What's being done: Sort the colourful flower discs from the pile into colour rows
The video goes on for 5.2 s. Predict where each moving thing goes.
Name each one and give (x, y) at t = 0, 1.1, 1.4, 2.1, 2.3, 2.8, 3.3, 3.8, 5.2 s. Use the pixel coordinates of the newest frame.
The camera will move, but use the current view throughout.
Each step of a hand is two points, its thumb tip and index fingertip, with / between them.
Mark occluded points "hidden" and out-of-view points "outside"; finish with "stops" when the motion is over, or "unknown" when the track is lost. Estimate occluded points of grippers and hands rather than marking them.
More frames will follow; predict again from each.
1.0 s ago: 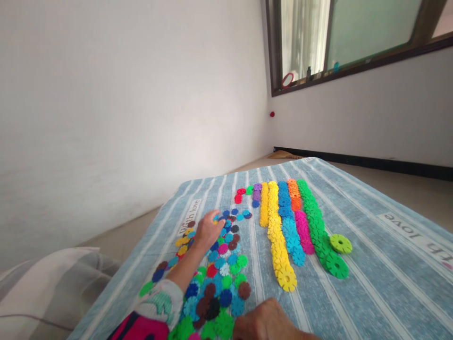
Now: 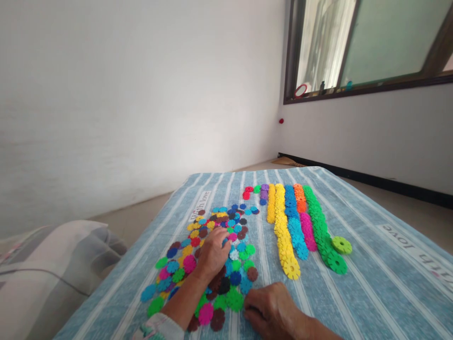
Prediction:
left hand: (228, 240)/(232, 237) (242, 250)/(247, 253) (242, 249)/(248, 251) (244, 239)/(247, 232) (240, 251)/(245, 247) (232, 246)/(236, 250) (258, 256)/(259, 257) (261, 262)/(262, 261) (250, 268)/(247, 270)
right hand: (251, 314)/(247, 319) (253, 317)/(250, 321) (254, 318)/(250, 321) (254, 321)/(249, 321) (254, 320)/(251, 323) (254, 317)/(255, 326) stops

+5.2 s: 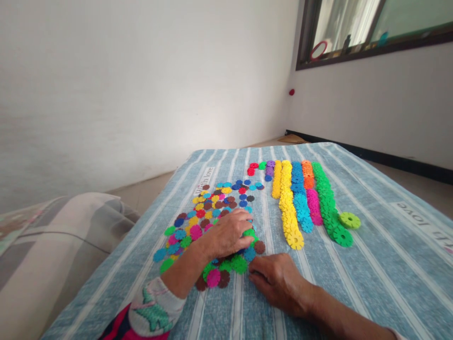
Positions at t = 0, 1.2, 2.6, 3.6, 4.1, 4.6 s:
left hand: (251, 238)/(248, 239) (245, 227)/(245, 229) (244, 235)/(244, 235) (240, 236)/(243, 232) (240, 235)/(238, 234) (243, 227)/(238, 231)
right hand: (254, 275)/(257, 284) (256, 263)/(256, 271) (258, 248)/(251, 246) (258, 251)/(255, 253) (260, 251)/(256, 253) (262, 249)/(258, 256)

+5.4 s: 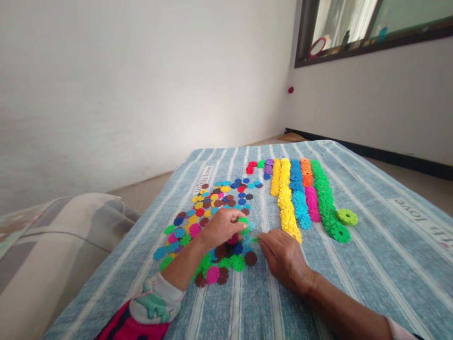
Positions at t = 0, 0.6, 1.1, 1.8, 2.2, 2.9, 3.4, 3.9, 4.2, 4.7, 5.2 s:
green flower disc: (256, 239) (253, 243) (252, 241) (252, 234) (252, 229) (260, 162) (261, 164) stops
green flower disc: (243, 224) (253, 233) (255, 232) (253, 229) (252, 228) (260, 161) (261, 163) stops
left hand: (248, 226)/(247, 227) (257, 235)/(261, 241) (260, 234)/(264, 239) (259, 241)/(266, 251) (250, 228)/(256, 233) (256, 162)/(260, 163) (260, 164)/(262, 164) (252, 166)/(255, 168) (238, 197)/(241, 201) (227, 223)/(230, 228) (240, 239)/(241, 239)
right hand: (263, 239)/(261, 251) (263, 244)/(253, 243) (256, 246)/(253, 248) (257, 249)/(249, 246) (255, 249)/(247, 236) (234, 251)/(245, 262) unknown

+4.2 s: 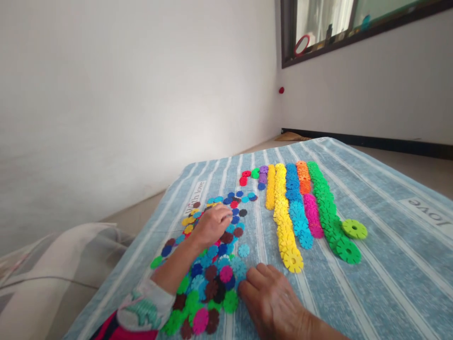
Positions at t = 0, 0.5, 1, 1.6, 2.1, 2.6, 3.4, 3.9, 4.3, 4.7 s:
left hand: (230, 216)/(235, 221) (218, 251)/(223, 256) (234, 271)/(236, 269) (227, 259)/(231, 265) (233, 271)/(234, 269) (225, 258)/(231, 261) (229, 267)/(236, 260) (225, 271)/(225, 276) (226, 286)/(232, 279) (230, 287)/(232, 279)
right hand: (249, 294)/(247, 304) (247, 295)/(247, 305) (249, 296)/(250, 308) (249, 298)/(251, 309) (249, 297)/(249, 307) (247, 301)/(244, 298) (242, 314)/(238, 282) (244, 311)/(239, 284) stops

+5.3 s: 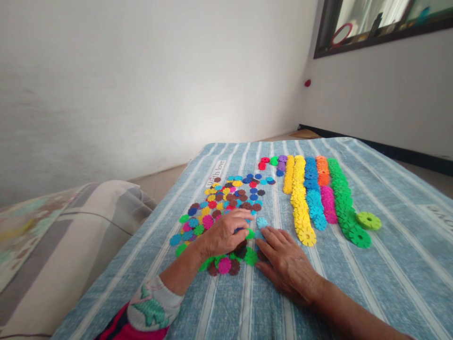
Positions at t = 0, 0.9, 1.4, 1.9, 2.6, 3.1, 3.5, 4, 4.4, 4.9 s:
green flower disc: (250, 234) (252, 251) (251, 255) (251, 256) (250, 259) (251, 253) (253, 255) (255, 255) (257, 252) (260, 249)
left hand: (248, 231)/(249, 240) (252, 254)/(249, 259) (251, 262)/(250, 258) (250, 267)/(254, 259) (248, 268)/(245, 262) (247, 255)/(244, 255) (249, 256)/(245, 260) (250, 259)/(249, 259) (254, 255)/(253, 255) (259, 251)/(255, 250)
right hand: (258, 263)/(254, 245) (259, 262)/(255, 248) (259, 262)/(257, 250) (258, 260)/(255, 248) (260, 261)/(257, 251) (260, 261)/(257, 249) (260, 262)/(256, 249) (261, 260)/(256, 246) (260, 260)/(256, 248) (260, 256)/(258, 235)

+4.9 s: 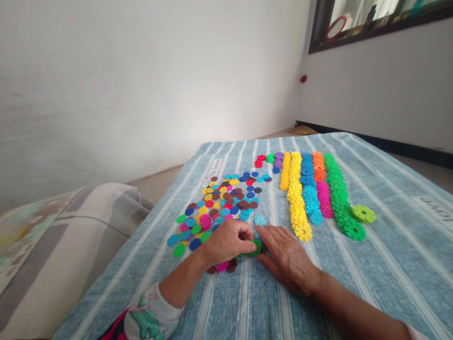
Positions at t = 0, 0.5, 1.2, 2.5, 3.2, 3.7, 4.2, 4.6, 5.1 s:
green flower disc: (256, 246) (257, 252) hidden (258, 251) (245, 216) (261, 181) (268, 158) stops
left hand: (255, 248)/(251, 248) (259, 247)/(255, 248) (261, 251)/(256, 247) (259, 249)/(258, 249) (245, 216)/(242, 217) (259, 181)/(259, 183) (265, 161)/(266, 163) (265, 159)/(268, 160) (265, 158)/(268, 159)
right hand: (257, 253)/(254, 232) (257, 254)/(248, 237) (260, 253)/(249, 237) (258, 254)/(255, 249) (261, 249)/(255, 236) (258, 248)/(255, 249) (256, 244)/(251, 244) (254, 236)/(253, 241) (252, 235)/(252, 241)

